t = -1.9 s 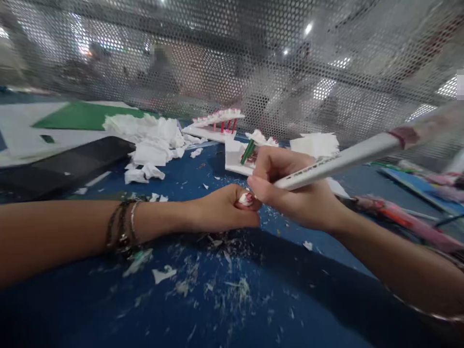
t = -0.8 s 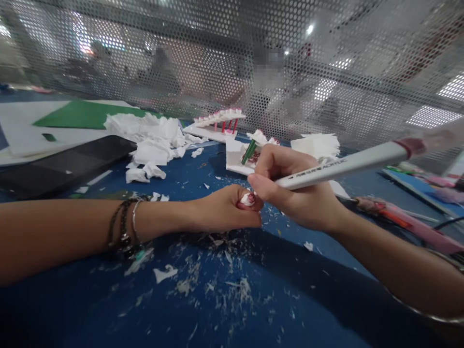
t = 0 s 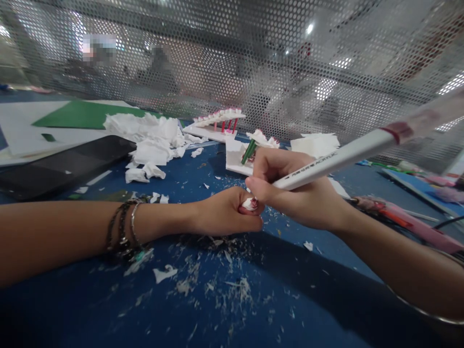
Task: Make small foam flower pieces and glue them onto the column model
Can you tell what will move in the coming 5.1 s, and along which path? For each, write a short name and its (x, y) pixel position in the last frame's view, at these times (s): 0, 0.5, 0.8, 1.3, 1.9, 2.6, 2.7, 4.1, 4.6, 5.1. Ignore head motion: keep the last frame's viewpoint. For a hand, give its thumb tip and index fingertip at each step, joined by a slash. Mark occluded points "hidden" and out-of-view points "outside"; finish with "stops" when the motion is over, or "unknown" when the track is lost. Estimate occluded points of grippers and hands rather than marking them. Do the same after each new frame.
white marker with maroon cap: (358, 149) (354, 147) (356, 147) (361, 154) (367, 146) (364, 142) (365, 138) (361, 135) (364, 141) (369, 133)
small white and red foam flower: (249, 204) (250, 205) (250, 205) (247, 197) (256, 190) (255, 189) (256, 189) (259, 193) (258, 192) (261, 190)
left hand: (258, 224)/(242, 213) (258, 226)/(240, 213) (259, 227)/(240, 214) (269, 217)/(248, 214) (270, 196)/(250, 212) (269, 193)/(261, 213) (269, 192)/(259, 213) (277, 197)/(256, 217) (275, 197)/(263, 213) (265, 189)/(258, 208)
right hand: (245, 186)/(266, 193) (246, 186)/(267, 191) (247, 184)/(270, 191) (244, 185)/(269, 192) (256, 172)/(273, 180) (258, 171)/(275, 180) (258, 171)/(275, 180) (257, 174)/(278, 184) (256, 171)/(280, 180) (259, 168)/(284, 180)

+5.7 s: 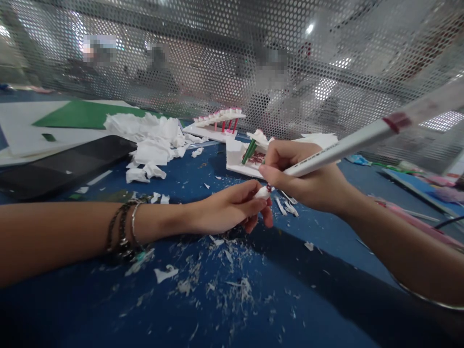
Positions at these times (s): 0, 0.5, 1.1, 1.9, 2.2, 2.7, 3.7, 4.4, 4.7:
white marker with maroon cap: (365, 138) (360, 125) (354, 126) (351, 125) (352, 125) (335, 129) (352, 125) (371, 139) (372, 140)
small white and red foam flower: (264, 192) (265, 193) (264, 194) (266, 199) (265, 198) (262, 199) (260, 199) (257, 196) (256, 198)
left hand: (271, 201)/(265, 210) (269, 201)/(269, 209) (268, 203)/(268, 212) (269, 207)/(268, 215) (270, 207)/(269, 215) (269, 203)/(268, 212) (267, 202)/(264, 212) (263, 203)/(260, 210) (262, 205)/(256, 214)
right hand: (262, 171)/(283, 179) (263, 170)/(284, 180) (262, 176)/(280, 184) (261, 178)/(279, 186) (262, 177)/(280, 185) (261, 180)/(278, 187) (257, 176)/(273, 186) (254, 173)/(272, 185) (253, 175)/(272, 188)

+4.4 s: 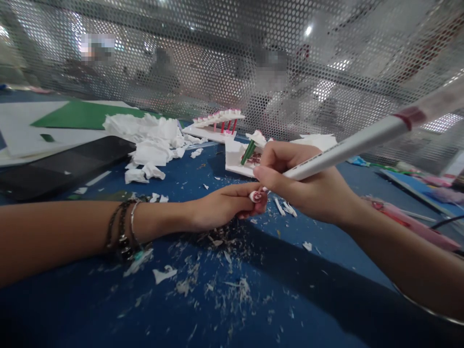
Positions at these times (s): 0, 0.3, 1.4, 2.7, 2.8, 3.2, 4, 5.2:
white marker with maroon cap: (368, 140) (368, 141) (367, 147) (365, 145) (375, 139) (366, 149) (371, 151) (377, 151)
left hand: (262, 203)/(258, 211) (261, 205)/(254, 215) (260, 206)/(257, 214) (259, 207)/(251, 212) (260, 206)/(249, 212) (255, 207)/(244, 211) (255, 205)/(245, 210) (256, 198)/(246, 205)
right hand: (253, 174)/(271, 185) (251, 176)/(271, 189) (253, 181)/(273, 192) (256, 181)/(278, 190) (256, 178)/(279, 188) (254, 181)/(278, 191) (256, 180)/(277, 191) (258, 171)/(276, 182)

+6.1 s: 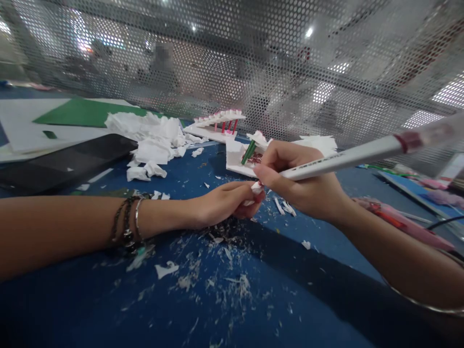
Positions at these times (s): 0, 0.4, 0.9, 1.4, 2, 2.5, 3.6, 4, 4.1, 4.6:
white marker with maroon cap: (368, 152) (357, 149) (358, 146) (349, 135) (343, 135) (355, 130) (335, 130) (330, 128) (330, 128) (327, 130)
small white and red foam flower: (257, 188) (257, 188) (259, 189) (261, 195) stops
left hand: (259, 190)/(251, 206) (262, 189)/(249, 208) (263, 193)/(255, 206) (267, 194)/(264, 213) (262, 198)/(260, 212) (263, 200)/(260, 213) (260, 200)/(262, 210) (258, 199)/(263, 206) stops

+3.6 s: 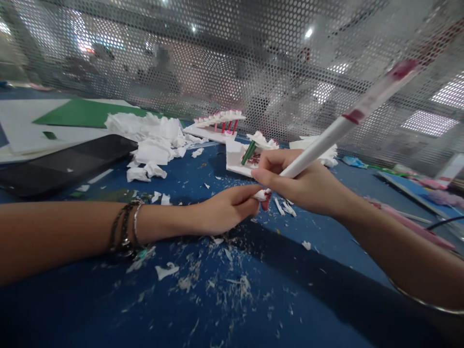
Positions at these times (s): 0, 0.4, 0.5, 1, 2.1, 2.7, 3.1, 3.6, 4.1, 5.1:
left hand: (261, 201)/(263, 211) (259, 200)/(263, 206) (258, 202)/(261, 211) (257, 201)/(263, 207) (256, 201)/(265, 203) (254, 197)/(267, 196) (261, 188)/(265, 199) (259, 190)/(265, 193) (259, 192)/(262, 198) (261, 190)/(260, 202)

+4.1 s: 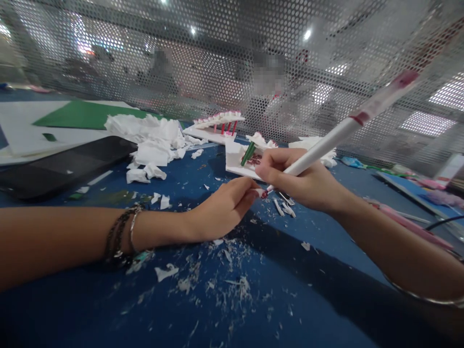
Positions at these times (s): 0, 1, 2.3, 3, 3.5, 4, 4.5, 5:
white marker with maroon cap: (341, 132) (335, 130) (360, 124) (355, 126) (365, 120) (365, 118) (377, 139) (370, 140)
small white and red foam flower: (261, 193) (263, 193) (264, 196) (264, 199) (266, 198) (268, 200) (257, 189) (256, 191)
left hand: (258, 193)/(261, 199) (260, 191)/(259, 203) (260, 199)/(262, 201) (259, 202)/(262, 204) (262, 203)/(264, 206) (265, 196)/(261, 215) (257, 186)/(245, 205) (258, 186)/(240, 203)
right hand: (254, 171)/(274, 185) (253, 171)/(274, 187) (261, 163)/(282, 181) (260, 167)/(282, 185) (262, 164)/(282, 186) (264, 165)/(288, 185) (261, 163)/(280, 185) (260, 167)/(281, 186)

